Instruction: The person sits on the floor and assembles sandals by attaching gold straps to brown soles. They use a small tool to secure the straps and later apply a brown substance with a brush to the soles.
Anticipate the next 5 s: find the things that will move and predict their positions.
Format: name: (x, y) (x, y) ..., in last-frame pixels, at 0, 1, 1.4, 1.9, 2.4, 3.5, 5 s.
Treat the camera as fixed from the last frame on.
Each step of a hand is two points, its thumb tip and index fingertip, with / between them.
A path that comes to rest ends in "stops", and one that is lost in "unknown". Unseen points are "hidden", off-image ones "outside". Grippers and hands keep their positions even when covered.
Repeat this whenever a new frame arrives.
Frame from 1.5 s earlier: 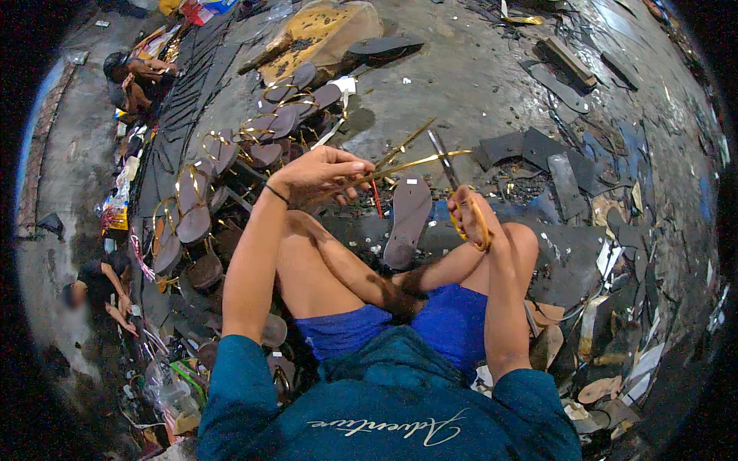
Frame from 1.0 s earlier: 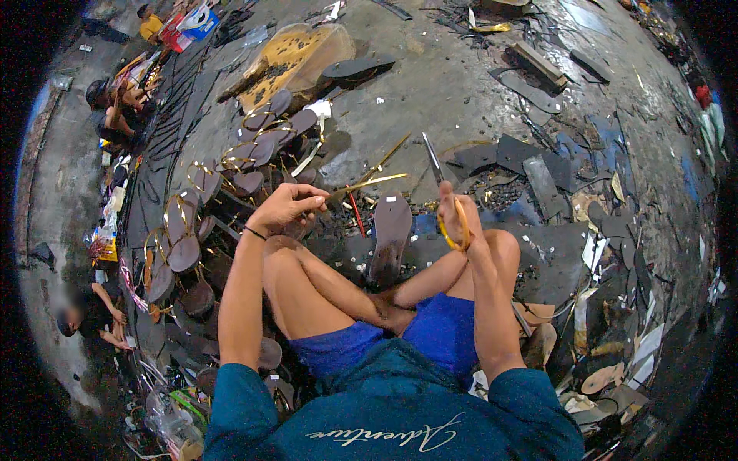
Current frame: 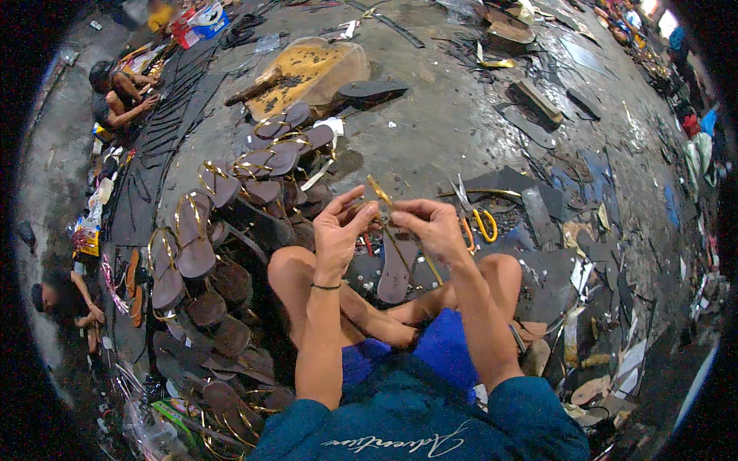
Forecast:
gold sandal strap: (390, 221) (453, 240) (420, 288) (392, 301) (368, 295) (381, 295) (411, 235)
brown sandal sole: (395, 265) (400, 247) (390, 303) (367, 312) (359, 318) (388, 318) (367, 275)
left hand: (369, 206)/(361, 190) (399, 238)/(384, 220) (387, 299)/(371, 264) (364, 314)/(363, 294) (355, 314)/(354, 295) (381, 321)/(376, 308) (385, 308)/(378, 292)
right hand: (398, 214)/(396, 206) (450, 245)/(450, 230) (405, 289)/(410, 279) (379, 301)/(386, 289) (378, 308)/(379, 296) (412, 314)/(408, 299) (404, 304)/(408, 293)

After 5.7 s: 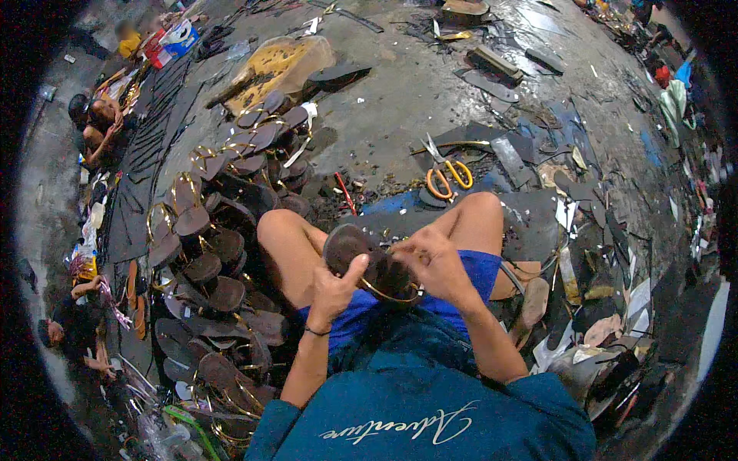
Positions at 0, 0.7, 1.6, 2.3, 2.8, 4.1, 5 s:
yellow-handled scissors: (444, 171) (444, 171) (444, 171) (442, 165) (554, 290) (550, 314) (550, 314)
gold sandal strap: (386, 295) (399, 302) (419, 223) hidden hidden hidden hidden
brown sandal sole: (369, 265) (380, 266) (416, 264) (281, 412) hidden hidden hidden
left hand: (358, 256)/(353, 249) (375, 270)/(369, 245) (397, 290)/(395, 262) (216, 362)/(160, 362) (279, 347)/(250, 327) (388, 383)/(379, 357) (329, 110)/(329, 101)
right hand: (404, 252)/(407, 246) (391, 260)/(392, 245) (410, 214)/(413, 200) (443, 171)/(450, 168) (550, 292)/(559, 292) (472, 308)/(488, 293) (466, 309)/(469, 267)

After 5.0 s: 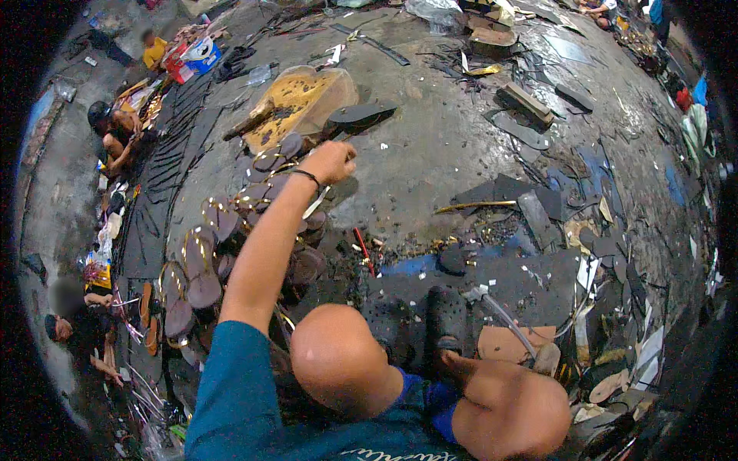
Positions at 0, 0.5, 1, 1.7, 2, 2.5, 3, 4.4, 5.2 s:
dark sandal with gold straps: (360, 116) (364, 119) (319, 123) hidden hidden hidden hidden hidden hidden
yellow glue container: hidden hidden hidden hidden hidden (585, 339) (583, 330) (460, 295) (472, 299)
wooden glue brush: hidden hidden hidden hidden hidden hidden hidden (538, 318) (550, 296)
left hand: (348, 166)/(349, 155) (357, 150)/(358, 142) (290, 101)/(293, 97) (359, 149)/(362, 139) (429, 193)/(435, 186) (540, 293)/(540, 289) (573, 338)/(565, 331) (516, 301)/(536, 291) (454, 316)/(443, 305)
right hand: (472, 397)/(481, 357) (508, 316)/(519, 284) (495, 300)/(503, 272) (510, 364)/(525, 345) (539, 380)/(555, 368) (579, 348)/(589, 340) (619, 364)/(622, 361) (533, 317)/(537, 305) (563, 291)/(561, 276)

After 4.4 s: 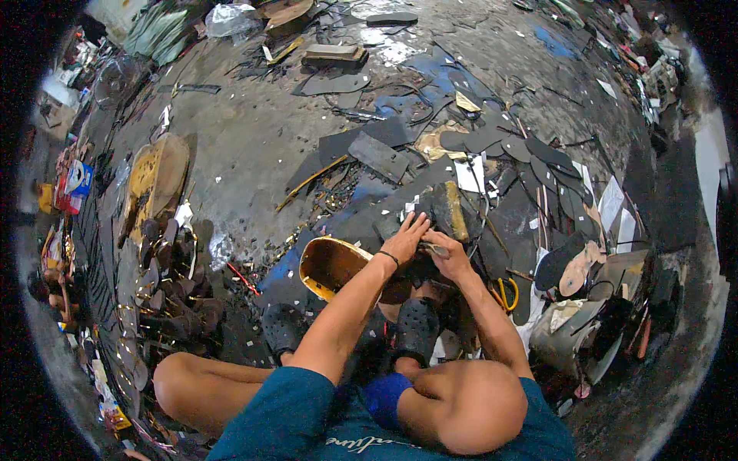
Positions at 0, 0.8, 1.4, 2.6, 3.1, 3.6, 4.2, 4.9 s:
yellow glue container: (334, 269) (343, 268) (352, 240) (361, 233) stops
wooden glue brush: (434, 248) (420, 223) (413, 230) (418, 214) (431, 208) (444, 168) (427, 195) (408, 223)
brown sandal with gold straps: (131, 388) (131, 388) (131, 388) (131, 388) (131, 388) (131, 388) (118, 347) (287, 322)
brown sandal with gold straps: (134, 358) (134, 358) (134, 358) (134, 358) (134, 358) (134, 358) (110, 325) (293, 352)
left hand: (411, 239)/(427, 219) (339, 291)/(329, 284) (348, 249)/(349, 258) (338, 428)/(338, 429) (310, 401)/(306, 397) (178, 404)/(167, 394) (118, 359)/(116, 355) (305, 324)/(293, 306)
right hand: (428, 249)/(423, 236) (428, 212)/(423, 197) (411, 253)/(412, 227) (412, 222)/(417, 214) (419, 196)/(417, 188) (442, 179)/(452, 170) (415, 209)/(423, 200) (409, 247)/(416, 226)

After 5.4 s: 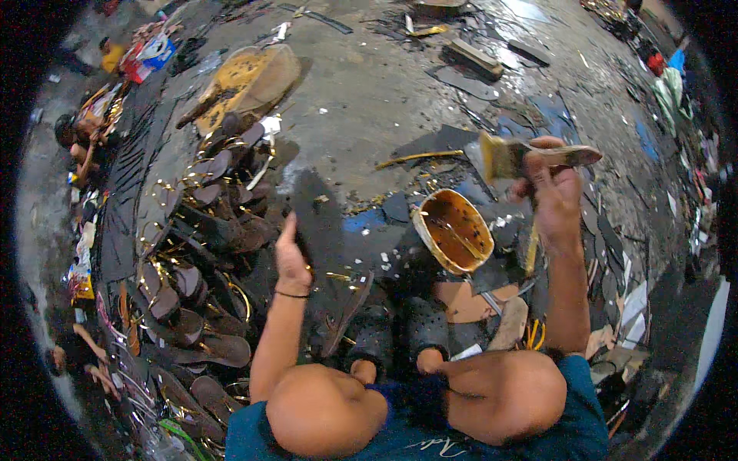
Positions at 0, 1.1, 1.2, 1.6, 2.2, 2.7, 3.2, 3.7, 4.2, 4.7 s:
wooden glue brush: (533, 157) (404, 203) (388, 219) (407, 201) (371, 215) (369, 213) (400, 177) (474, 208) (492, 237) (478, 225)
brown sandal with gold straps: (316, 230) (356, 238) (352, 258) (331, 276) (329, 189) (328, 191) (342, 153) (310, 136) (305, 128) (305, 128)
brown sandal with gold straps: (346, 313) (346, 313) (346, 313) (346, 313) (346, 313) (346, 313) (346, 313) (346, 313) (319, 318) (389, 284)
left hand: (291, 214)/(313, 204) (322, 227)/(342, 210) (319, 232)/(348, 223) (320, 282)/(359, 275) (307, 197)/(349, 196) (307, 197)/(354, 199) (328, 173)/(343, 159) (304, 137)/(308, 140) (333, 325)/(310, 306) (410, 296)/(401, 272)
right hand: (532, 153)/(530, 149) (392, 208)/(398, 203) (392, 213)/(392, 210) (411, 195)/(405, 195) (356, 228)/(361, 214) (355, 220)/(361, 211) (387, 185)/(395, 176) (462, 210)/(470, 203) (489, 245)/(498, 238) (469, 230)/(465, 221)

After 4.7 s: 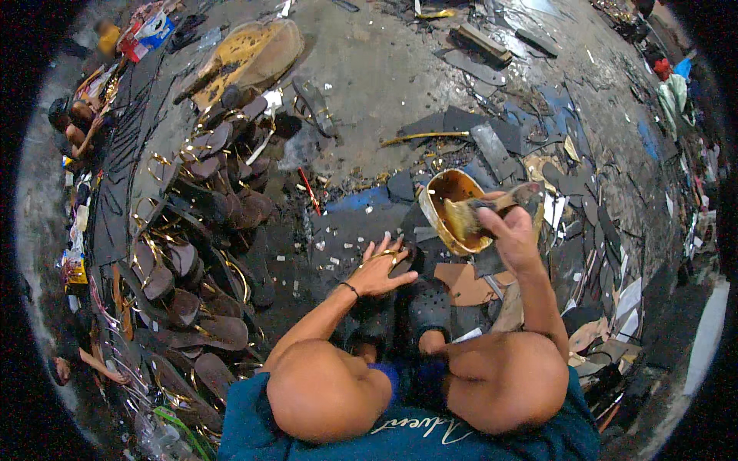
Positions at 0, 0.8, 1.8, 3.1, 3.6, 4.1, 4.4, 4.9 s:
wooden glue brush: (489, 206) (423, 169) (420, 161) (387, 192) (476, 219) (497, 199) (490, 248) (491, 265)
brown sandal with gold straps: (390, 265) (385, 219) (358, 170) (336, 172) (356, 93) stops
brown sandal with gold straps: (151, 188) (151, 188) (151, 188) (151, 188) (151, 188) (151, 188) (159, 171) (360, 252)
left hand: (412, 278)/(403, 253) (350, 208)/(355, 196) (322, 174)/(368, 179) (309, 171)/(354, 165) (353, 98)/(353, 96) (254, 111)/(240, 106) (153, 146)/(152, 145) (377, 279)/(368, 248)
right hand: (481, 211)/(476, 202) (402, 178)/(410, 166) (399, 170)/(402, 171) (376, 200)/(384, 190) (465, 222)/(469, 215) (480, 199)/(489, 193) (488, 242)/(506, 240) (485, 260)/(490, 257)

